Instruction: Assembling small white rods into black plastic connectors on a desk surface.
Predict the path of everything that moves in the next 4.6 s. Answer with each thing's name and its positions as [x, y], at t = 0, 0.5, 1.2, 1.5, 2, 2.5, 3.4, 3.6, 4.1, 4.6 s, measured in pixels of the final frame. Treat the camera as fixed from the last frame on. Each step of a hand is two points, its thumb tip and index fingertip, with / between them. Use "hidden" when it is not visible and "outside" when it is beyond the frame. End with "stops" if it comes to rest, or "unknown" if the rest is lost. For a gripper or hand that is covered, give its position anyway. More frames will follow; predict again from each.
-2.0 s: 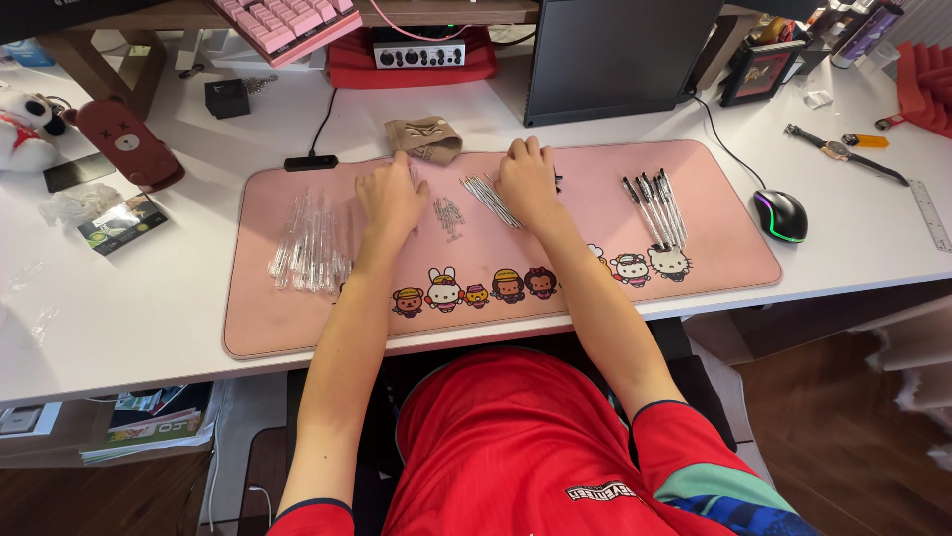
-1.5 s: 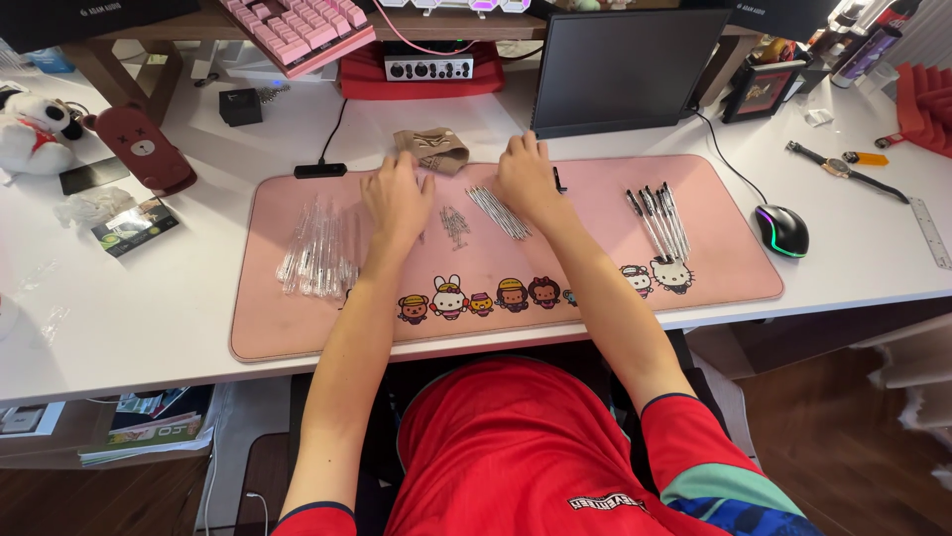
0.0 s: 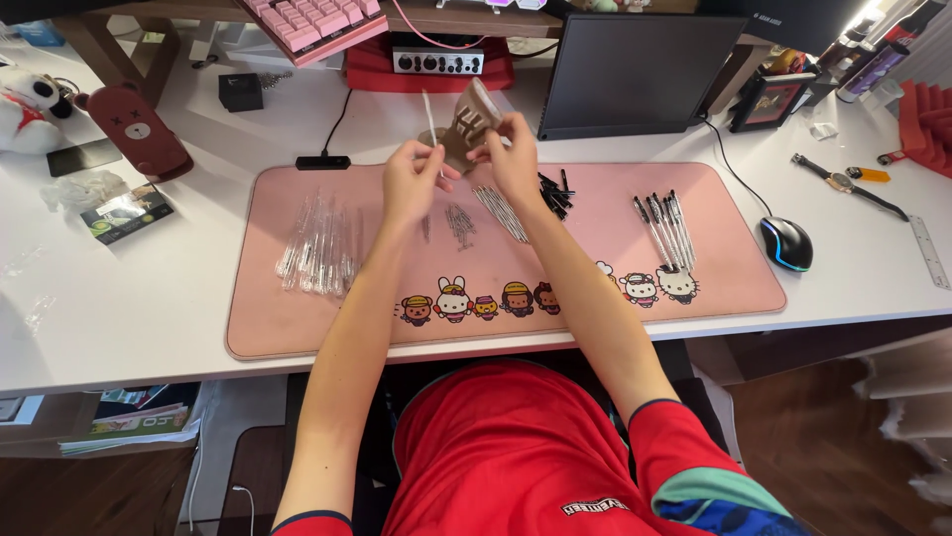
brown cloth with gold lettering: [463, 128] [454, 140] [455, 138] [456, 138] [459, 138] [462, 139] [471, 139] stops
white pen refill: [431, 127] [466, 138] [475, 139] [475, 149] [478, 153] [476, 158] [490, 154] [479, 151] [459, 148] [460, 133]
left hand: [441, 147]/[443, 155] [460, 159]/[462, 169] [469, 168]/[468, 173] [472, 167]/[469, 177] [473, 168]/[470, 175] [472, 168]/[470, 171] [472, 168]/[472, 169] [469, 155]/[472, 151] [466, 151]/[467, 141] [458, 148]/[458, 151]
right hand: [491, 131]/[491, 121] [475, 152]/[462, 152] [473, 142]/[471, 155] [485, 134]/[480, 149] [483, 136]/[481, 150] [486, 135]/[485, 151] [504, 127]/[505, 147] [502, 129]/[503, 149] [488, 137]/[487, 153] [488, 135]/[490, 149]

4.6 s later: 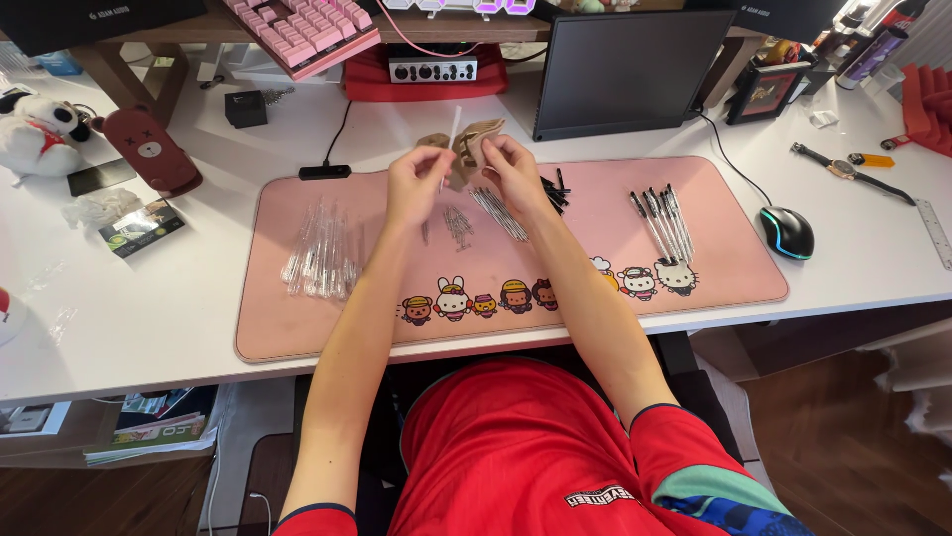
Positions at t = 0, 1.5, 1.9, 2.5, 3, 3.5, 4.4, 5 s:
white pen refill: [452, 137] [477, 151] [483, 153] [470, 139] [475, 149] [482, 153] [472, 145] [470, 155]
left hand: [451, 152]/[452, 154] [467, 177]/[466, 176] [465, 174]/[466, 172] [455, 162]/[454, 162] [464, 173]/[463, 173] [459, 173]/[461, 173] [464, 172]/[463, 171] [453, 164]/[454, 162]
right hand: [480, 138]/[482, 151] [475, 147]/[474, 157] [499, 129]/[498, 144] [476, 138]/[474, 149] [473, 143]/[469, 154] [502, 128]/[500, 143] [469, 146]/[465, 156] [492, 134]/[489, 149]

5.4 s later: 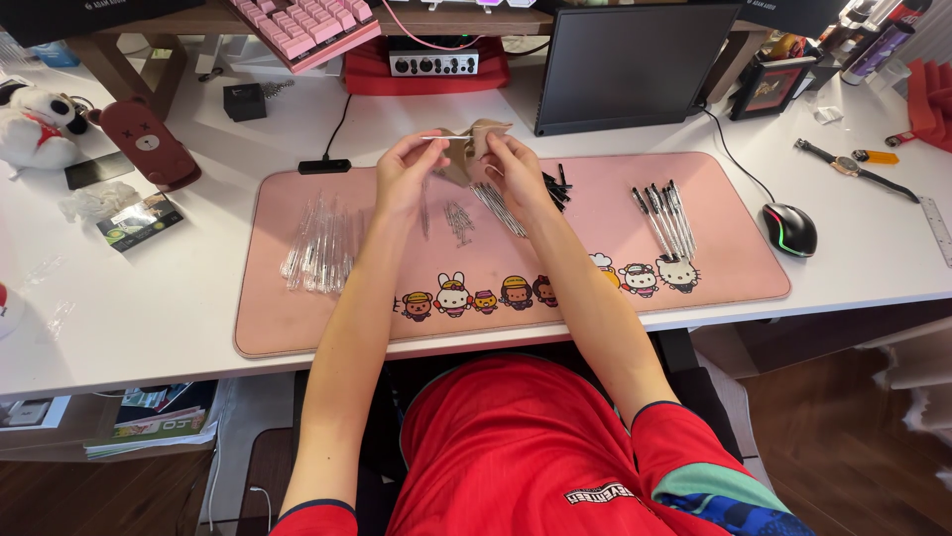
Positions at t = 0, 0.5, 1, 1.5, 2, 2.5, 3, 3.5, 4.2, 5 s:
brown cloth with gold lettering: [466, 153] [463, 154] [458, 145] [457, 140] [454, 124] [445, 137] [453, 135] stops
white pen refill: [454, 137] [426, 136] [438, 143] [451, 150] [416, 123] [425, 128] [475, 131] [525, 135] stops
clear pen barrel: [424, 216] [424, 216] [424, 216] [424, 216] [424, 216] [424, 216] [424, 216] [424, 216] [443, 207] [469, 195]
left hand: [441, 140]/[437, 130] [414, 132]/[416, 127] [460, 162]/[447, 151] [448, 154]/[447, 153] [411, 137]/[413, 141] [420, 140]/[417, 141] [464, 161]/[453, 155] [428, 180]/[413, 185] [435, 189]/[420, 190] [460, 171]/[459, 167]
right hand: [487, 134]/[487, 149] [487, 137]/[486, 149] [464, 148]/[462, 157] [464, 127]/[465, 139] [473, 89]/[472, 88] [455, 149]/[448, 134] [464, 167]/[456, 157] [527, 133]/[517, 129] [530, 134]/[553, 103] [534, 132]/[560, 108]

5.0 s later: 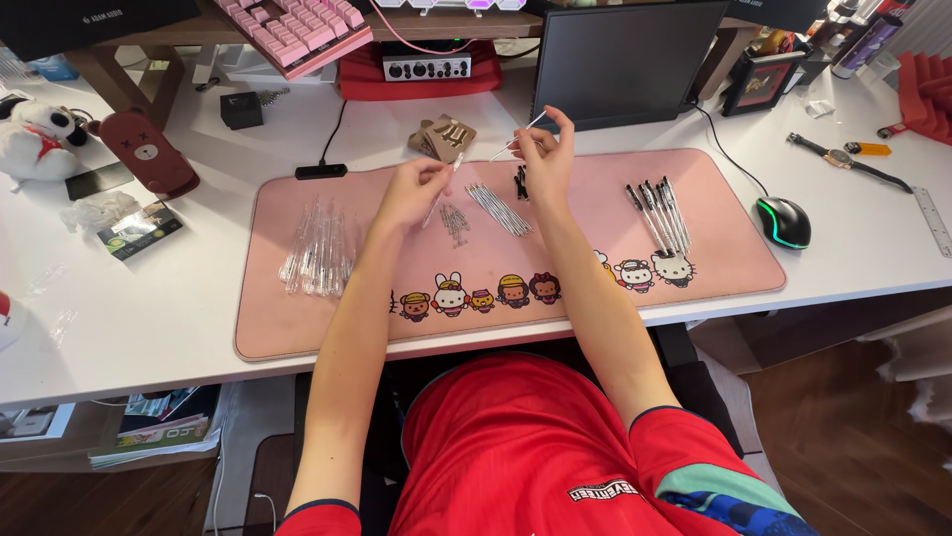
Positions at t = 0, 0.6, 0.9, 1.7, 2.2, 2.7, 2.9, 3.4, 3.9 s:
white pen refill: [519, 136] [512, 137] [509, 141] [498, 147] [472, 167] [454, 186] [453, 186] [446, 188] [457, 191]
left hand: [451, 172]/[450, 169] [464, 170]/[472, 172] [467, 176]/[474, 180] [466, 171]/[473, 176] [463, 170]/[470, 175] [461, 169]/[467, 171] [459, 168]/[466, 170] stops
right hand: [523, 132]/[548, 108] [524, 128]/[542, 109] [520, 129]/[538, 109] [509, 133]/[526, 111] [497, 142]/[503, 126] [482, 147]/[479, 145] [481, 147]/[476, 145] [472, 154]/[468, 144] [464, 158]/[458, 139]

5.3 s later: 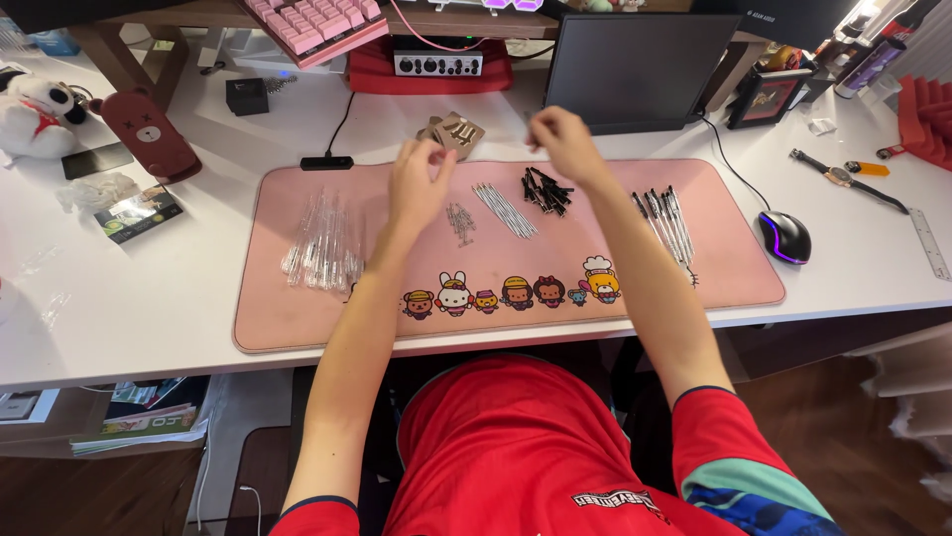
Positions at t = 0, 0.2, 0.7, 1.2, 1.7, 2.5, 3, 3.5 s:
clear pen barrel: hidden hidden [416, 172] [418, 188] [456, 145] hidden hidden hidden
left hand: [454, 155]/[443, 159] [469, 153]/[467, 159] [419, 143]/[421, 142] [425, 148]/[422, 140] [447, 152]/[445, 144] [452, 160]/[450, 152] stops
right hand: [534, 125]/[527, 127] [478, 131]/[472, 134] [442, 144]/[449, 133] [454, 133]/[458, 130] [465, 132]/[462, 128] [453, 143]/[449, 149] [463, 136]/[456, 147] [463, 142]/[464, 163]

